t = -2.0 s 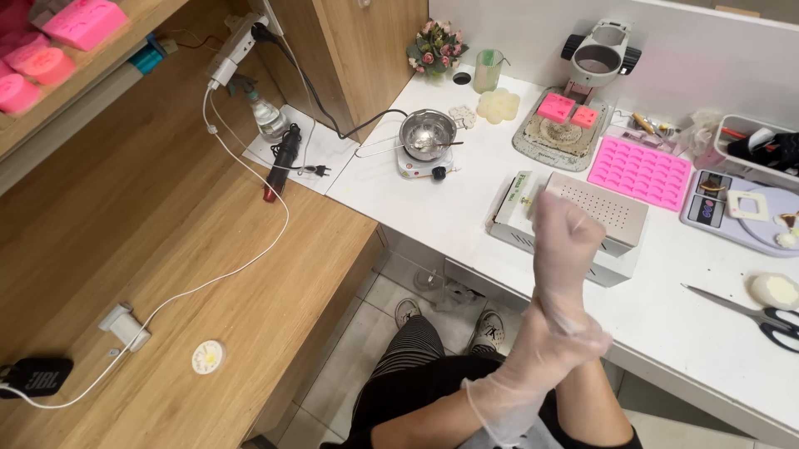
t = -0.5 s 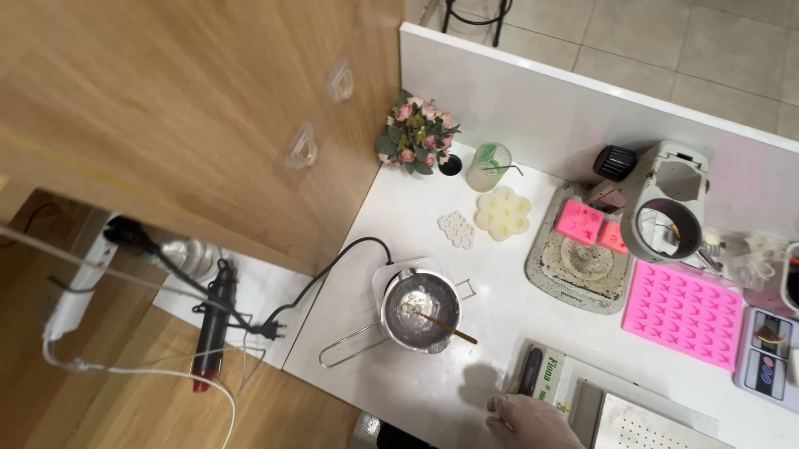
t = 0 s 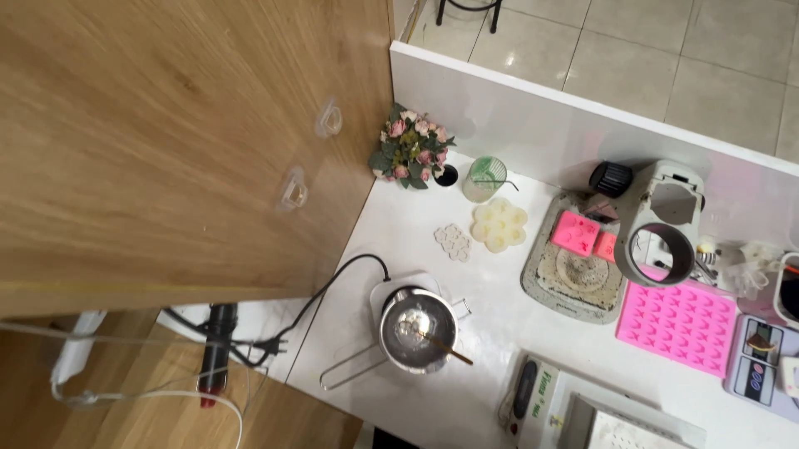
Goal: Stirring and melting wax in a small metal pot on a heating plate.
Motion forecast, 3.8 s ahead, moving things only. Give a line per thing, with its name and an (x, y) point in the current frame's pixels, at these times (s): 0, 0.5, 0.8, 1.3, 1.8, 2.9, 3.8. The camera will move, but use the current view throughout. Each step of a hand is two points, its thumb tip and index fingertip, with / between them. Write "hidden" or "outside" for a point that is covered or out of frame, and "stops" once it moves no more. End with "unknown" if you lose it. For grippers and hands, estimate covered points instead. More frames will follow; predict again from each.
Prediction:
thin gold stirring spoon: (443, 347) (443, 347) (443, 347) (443, 347) (418, 383) (408, 424) (405, 428)

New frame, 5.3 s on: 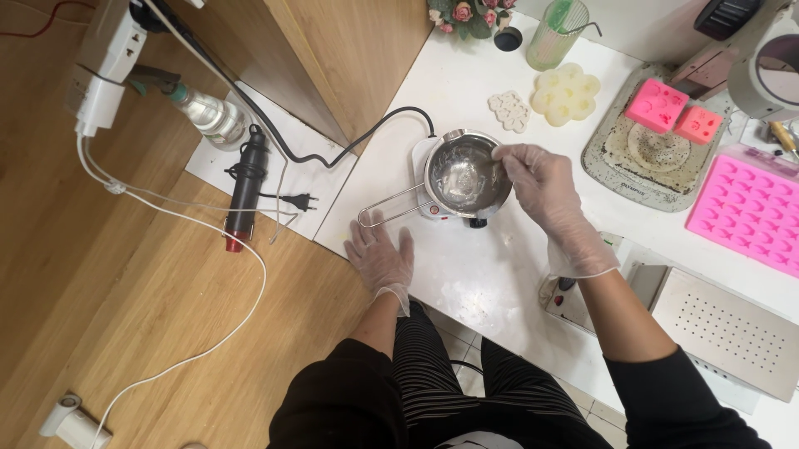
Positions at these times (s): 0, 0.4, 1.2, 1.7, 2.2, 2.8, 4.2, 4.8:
thin gold stirring spoon: (487, 165) (493, 159) (499, 166) (502, 169) (503, 174) (500, 181) (490, 177) (488, 180)
left hand: (407, 230)/(375, 210) (407, 230)/(375, 210) (408, 231)/(377, 212) (381, 204)/(352, 180) (421, 203)/(401, 205) (448, 216)/(407, 215) (446, 213)/(408, 221) (445, 214)/(408, 224)
right hand: (505, 159)/(496, 158) (516, 155)/(511, 148) (516, 143)/(517, 142) (523, 142)/(524, 146) (525, 151)/(523, 155) (519, 156)/(517, 161) (510, 145)/(513, 155) (510, 147)/(509, 159)

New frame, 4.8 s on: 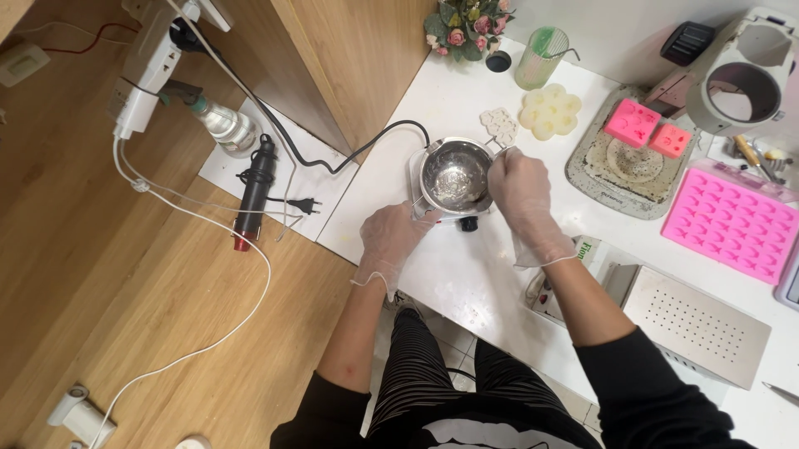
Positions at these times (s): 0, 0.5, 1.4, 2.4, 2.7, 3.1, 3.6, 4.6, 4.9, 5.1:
thin gold stirring spoon: (483, 187) (487, 188) (477, 186) (480, 184) (457, 190) (464, 196) (446, 183) (450, 175) (463, 172) (487, 173)
left hand: (444, 216)/(411, 227) (446, 215)/(411, 228) (444, 213)/(413, 231) (447, 211)/(417, 232) (445, 213)/(418, 227) (446, 215)/(416, 232) (446, 215)/(416, 232) (447, 215)/(418, 230) (448, 216)/(418, 230) (432, 214)/(397, 213)
right hand: (502, 157)/(501, 169) (507, 159)/(505, 170) (498, 155)/(498, 167) (493, 156)/(493, 163) (460, 194)/(457, 189) (468, 198)/(463, 196) (461, 185)/(456, 179) (456, 168)/(459, 173) (472, 164)/(470, 167) (497, 158)/(493, 164)

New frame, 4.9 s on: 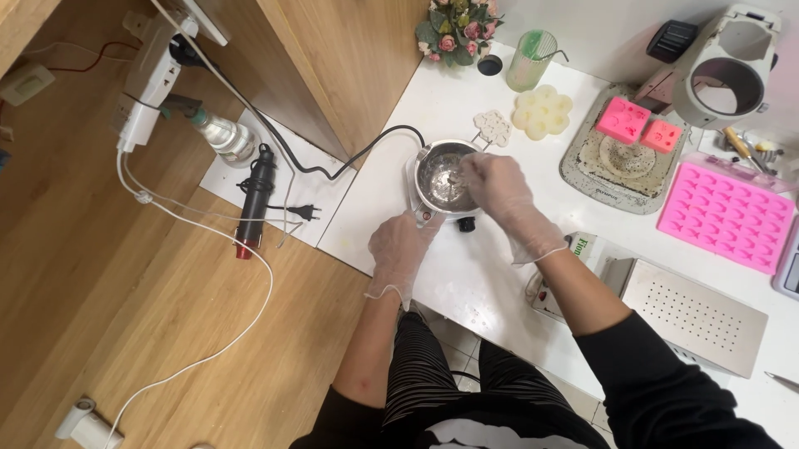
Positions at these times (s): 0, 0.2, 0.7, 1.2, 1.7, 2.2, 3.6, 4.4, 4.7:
thin gold stirring spoon: (458, 176) (481, 176) (466, 192) (468, 196) (467, 189) (468, 199) (475, 189) (479, 185) (482, 189)
left hand: (445, 219)/(415, 234) (428, 217)/(395, 218) (394, 237)/(367, 217) stops
right hand: (466, 168)/(465, 171) (491, 161)/(487, 168) (482, 196)/(480, 190) (482, 198)/(479, 191) (486, 198)/(482, 192) (489, 200)/(484, 198) (505, 199)/(502, 193) (496, 189)/(496, 182) (504, 189)/(503, 185)

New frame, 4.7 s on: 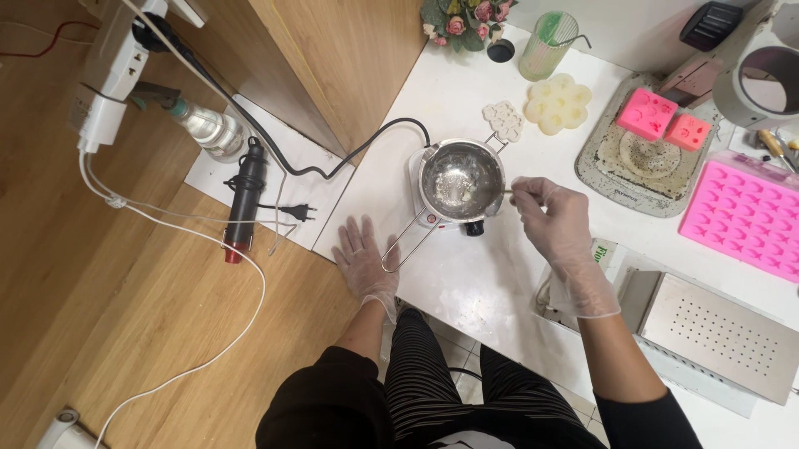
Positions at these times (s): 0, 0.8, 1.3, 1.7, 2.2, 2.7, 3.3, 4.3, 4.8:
right hand: (516, 193)/(515, 187) (513, 213)/(503, 203) (527, 208)/(517, 204) (514, 201)/(510, 187) (514, 221)/(509, 214) (518, 215)/(514, 210) (510, 200)/(506, 196) (510, 189)/(509, 182) (513, 192)/(505, 186)

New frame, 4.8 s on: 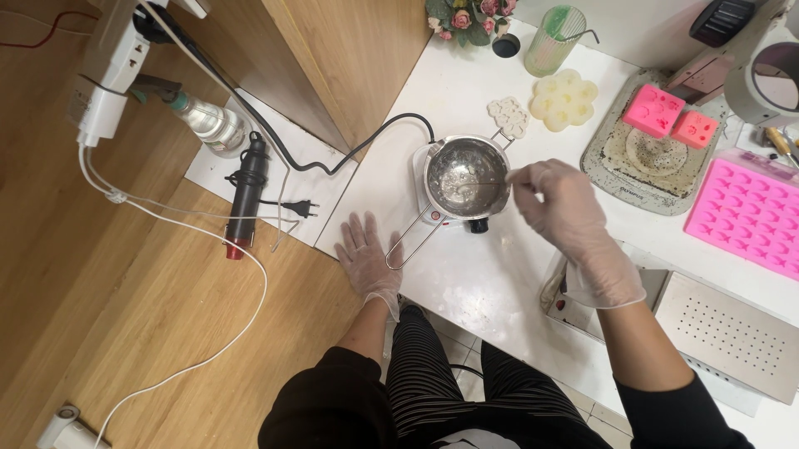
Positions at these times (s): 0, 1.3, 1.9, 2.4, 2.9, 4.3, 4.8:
thin gold stirring spoon: (488, 183) (505, 181) (489, 189) (504, 169) (499, 172) (485, 190) (503, 186)
right hand: (519, 190)/(511, 183) (541, 176)/(536, 180) (522, 180)/(519, 185) (543, 172)/(536, 172) (541, 174)/(534, 177) (520, 184)/(517, 189) (536, 177)/(531, 180)

